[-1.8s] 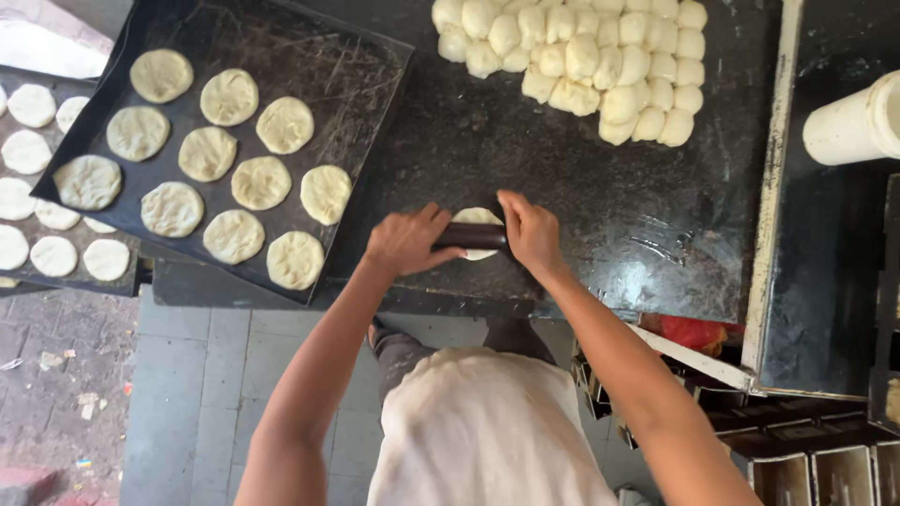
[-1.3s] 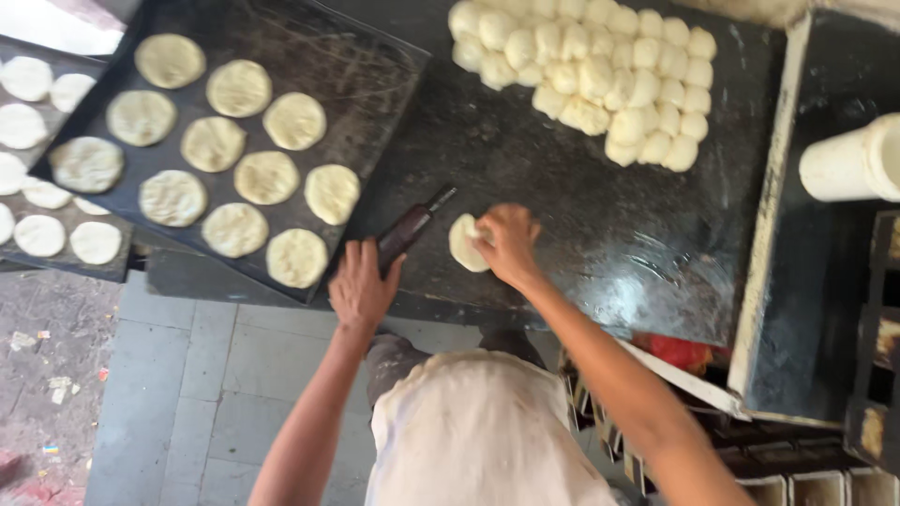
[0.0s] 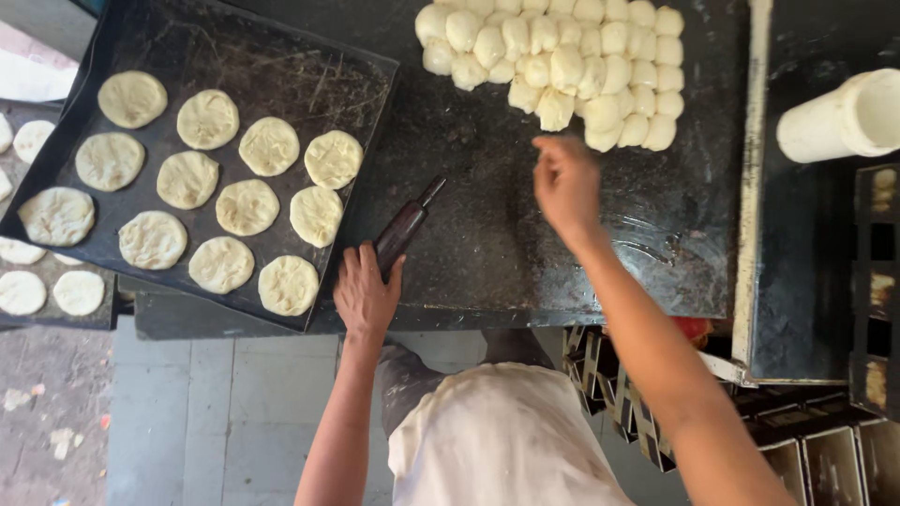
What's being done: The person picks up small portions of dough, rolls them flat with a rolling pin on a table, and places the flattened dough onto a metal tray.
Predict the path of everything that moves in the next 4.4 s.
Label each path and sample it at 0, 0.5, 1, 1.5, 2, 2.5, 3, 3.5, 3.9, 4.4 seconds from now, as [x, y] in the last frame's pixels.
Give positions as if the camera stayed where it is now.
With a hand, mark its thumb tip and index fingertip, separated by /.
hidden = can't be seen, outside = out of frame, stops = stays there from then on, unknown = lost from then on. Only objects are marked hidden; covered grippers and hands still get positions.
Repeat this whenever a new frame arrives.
dark wooden rolling pin: [401, 232] [410, 237] [399, 234] [402, 233] [457, 238] [426, 247] [404, 245] [409, 243] [397, 225] [402, 226]
small piece of pale dough: [555, 110] [500, 170] [471, 185] [457, 206] [478, 237] [466, 221] [356, 106] [353, 95] stops
small piece of pale dough: hidden hidden hidden hidden hidden hidden hidden [479, 53] [484, 169] [482, 212]
left hand: [401, 257]/[369, 248] [401, 270]/[376, 254] [400, 263]/[371, 251] [399, 264]/[369, 248] [455, 257]/[424, 235] [424, 265]/[399, 245] [403, 266]/[376, 247] [395, 271]/[373, 244] [395, 260]/[368, 241] [401, 256]/[371, 238]
right hand: [544, 150]/[541, 136] [527, 156]/[524, 153] [476, 217]/[464, 195] [467, 216]/[453, 196] [498, 204]/[495, 196] [483, 206]/[491, 188] [380, 135]/[373, 126] [448, 84]/[444, 42] [510, 184]/[498, 165] [491, 220]/[476, 189]

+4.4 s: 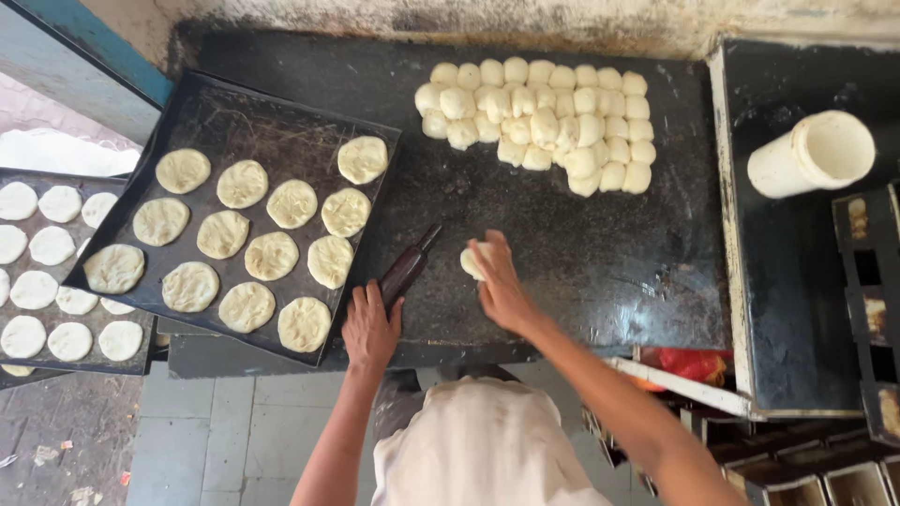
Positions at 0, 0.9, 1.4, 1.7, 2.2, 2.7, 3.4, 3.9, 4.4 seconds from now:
dark wooden rolling pin: [402, 273] [468, 285] [404, 263] [407, 271] [407, 281] [413, 266] [410, 259] [466, 261] [395, 266]
small piece of pale dough: [477, 260] [478, 281] [464, 262] [356, 206] [307, 145] stops
small piece of pale dough: hidden hidden hidden hidden hidden [555, 120] [473, 255] [477, 264] [461, 263]
left hand: [400, 301]/[373, 284] [459, 296]/[435, 271] [409, 290]/[383, 276] [404, 295]/[380, 276] [409, 306]/[391, 277] [403, 293]/[381, 271] [407, 290]/[380, 269] [460, 272]/[436, 245] [401, 293]/[376, 278]
right hand: [485, 268]/[469, 239] [497, 234]/[494, 230] [470, 261]/[483, 247] [365, 199]/[358, 188] [357, 182]/[345, 158] [556, 133]/[552, 108] [478, 269]/[469, 239] [504, 218]/[502, 213] [462, 259]/[472, 247]

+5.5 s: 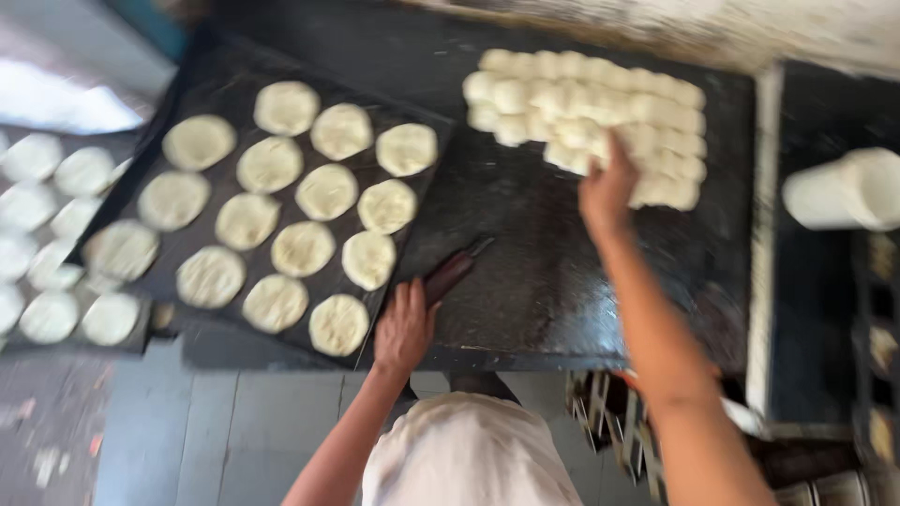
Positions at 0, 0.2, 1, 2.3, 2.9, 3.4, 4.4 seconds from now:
dark wooden rolling pin: [446, 277] [449, 270] [433, 260] [490, 313] [451, 287] [429, 302] [479, 302]
black metal tray with dough rounds: [270, 194] [270, 194] [270, 194] [270, 194] [270, 194] [270, 194] outside
small piece of pale dough: [387, 205] [387, 205] [387, 205] [387, 205] [387, 205] [387, 205] [37, 263]
small piece of pale dough: [406, 149] [406, 149] [406, 149] [406, 149] [406, 149] [406, 149] [56, 196]
small piece of pale dough: [340, 131] [340, 131] [340, 131] [340, 131] [340, 131] [340, 131] outside
small piece of pale dough: [285, 108] [285, 108] [285, 108] [285, 108] [285, 108] [285, 108] outside
small piece of pale dough: hidden [594, 134] [513, 251] [506, 273] [222, 107] [105, 153] outside
left hand: [433, 308]/[413, 281] [444, 305]/[425, 279] [432, 294]/[405, 272] [471, 320]/[461, 289] [449, 319]/[424, 292] [343, 324]/[279, 333] outside
right hand: [577, 171]/[589, 148] [614, 134]/[604, 124] [522, 279]/[513, 247] [531, 261]/[535, 246] [267, 119]/[268, 127] [427, 264]/[427, 237] [483, 290]/[488, 268]

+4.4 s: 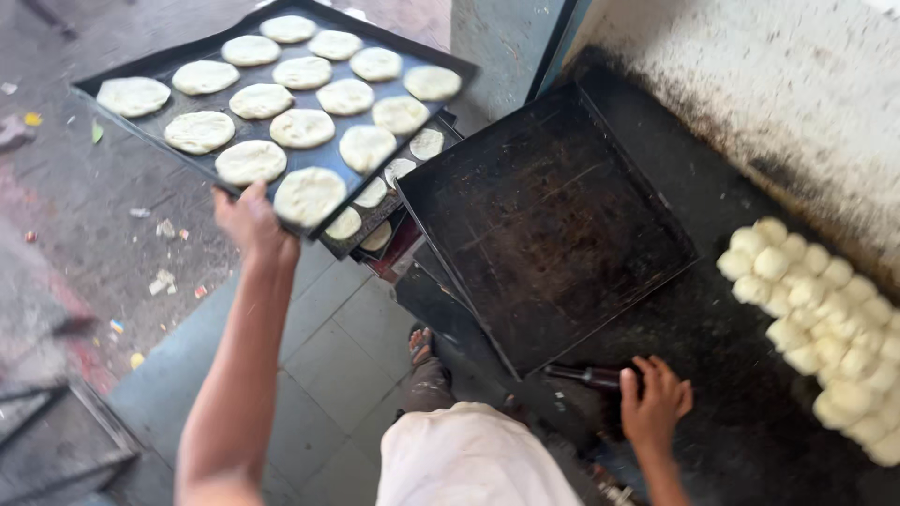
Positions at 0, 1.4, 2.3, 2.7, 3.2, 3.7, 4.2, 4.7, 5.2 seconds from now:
dark wooden rolling pin: [607, 378] [640, 325] [617, 340] [653, 344] [686, 388] [649, 369] [618, 353] [639, 319] [644, 314]
black metal tray with dough rounds: [288, 107] [382, 101] stops
small piece of pale dough: [432, 82] [505, 81] stops
small piece of pale dough: [375, 63] [459, 67] stops
small piece of pale dough: [335, 44] [399, 43] stops
small piece of pale dough: hidden [777, 335] [662, 366] [687, 381] [687, 377] [627, 360] [533, 304] [527, 292] [527, 292]
small piece of pale dough: hidden hidden hidden hidden hidden hidden hidden [830, 330] [814, 363]
left hand: [262, 179]/[233, 156] [621, 349]/[622, 309] [593, 364]/[607, 315] [636, 358]/[654, 318] [677, 394]/[681, 352] [596, 362]/[589, 335] [589, 368]/[593, 343] [626, 340]/[615, 308] [630, 336]/[621, 303]
right hand: [623, 371]/[635, 358] [785, 359]/[796, 338] [685, 364]/[704, 338] [670, 384]/[699, 363] [735, 374]/[732, 363] [638, 357]/[635, 350] [554, 308]/[544, 298] [823, 339]/[860, 321] [813, 387]/[828, 359]

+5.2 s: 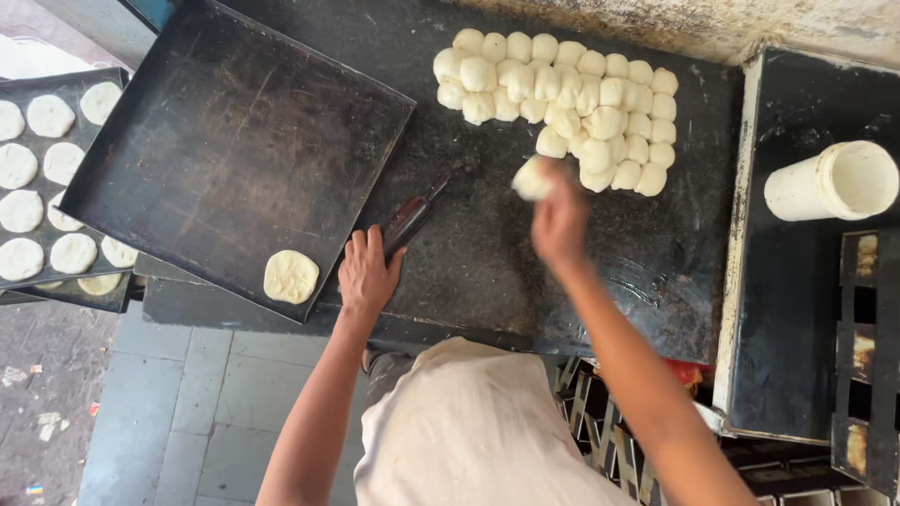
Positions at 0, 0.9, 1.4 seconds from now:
dark wooden rolling pin: [402, 225] [409, 226] [451, 208]
small piece of pale dough: [534, 179] [456, 232] [466, 226]
left hand: [404, 250]/[377, 229] [402, 258]/[379, 232] [441, 235]/[419, 212]
right hand: [546, 197]/[540, 169] [472, 231]/[460, 199] [480, 197]/[478, 192]

